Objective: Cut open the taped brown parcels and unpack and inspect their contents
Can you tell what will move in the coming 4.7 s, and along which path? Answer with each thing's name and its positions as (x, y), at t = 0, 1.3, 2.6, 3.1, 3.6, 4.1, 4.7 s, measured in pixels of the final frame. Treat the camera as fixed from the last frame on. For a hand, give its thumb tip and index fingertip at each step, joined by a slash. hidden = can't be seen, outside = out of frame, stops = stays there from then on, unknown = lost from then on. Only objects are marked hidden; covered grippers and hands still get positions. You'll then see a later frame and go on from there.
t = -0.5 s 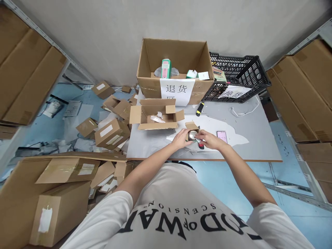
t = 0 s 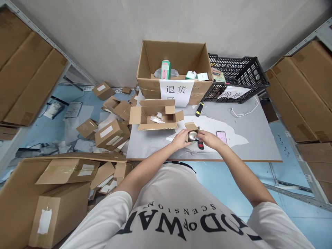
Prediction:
small green and white product box: (192, 136) (192, 135) (193, 135) (189, 139) (189, 138) (188, 139) (209, 115)
left hand: (193, 144)/(192, 131) (191, 143)/(186, 127) (192, 131)/(191, 129) (184, 134)/(187, 131) (185, 140)/(187, 136) (182, 140)/(185, 136) (164, 136)/(161, 126)
right hand: (200, 140)/(195, 139) (200, 133)/(200, 122) (194, 140)/(194, 128) (193, 147)/(189, 135) (192, 144)/(187, 135) (188, 144)/(186, 136) (213, 115)/(216, 106)

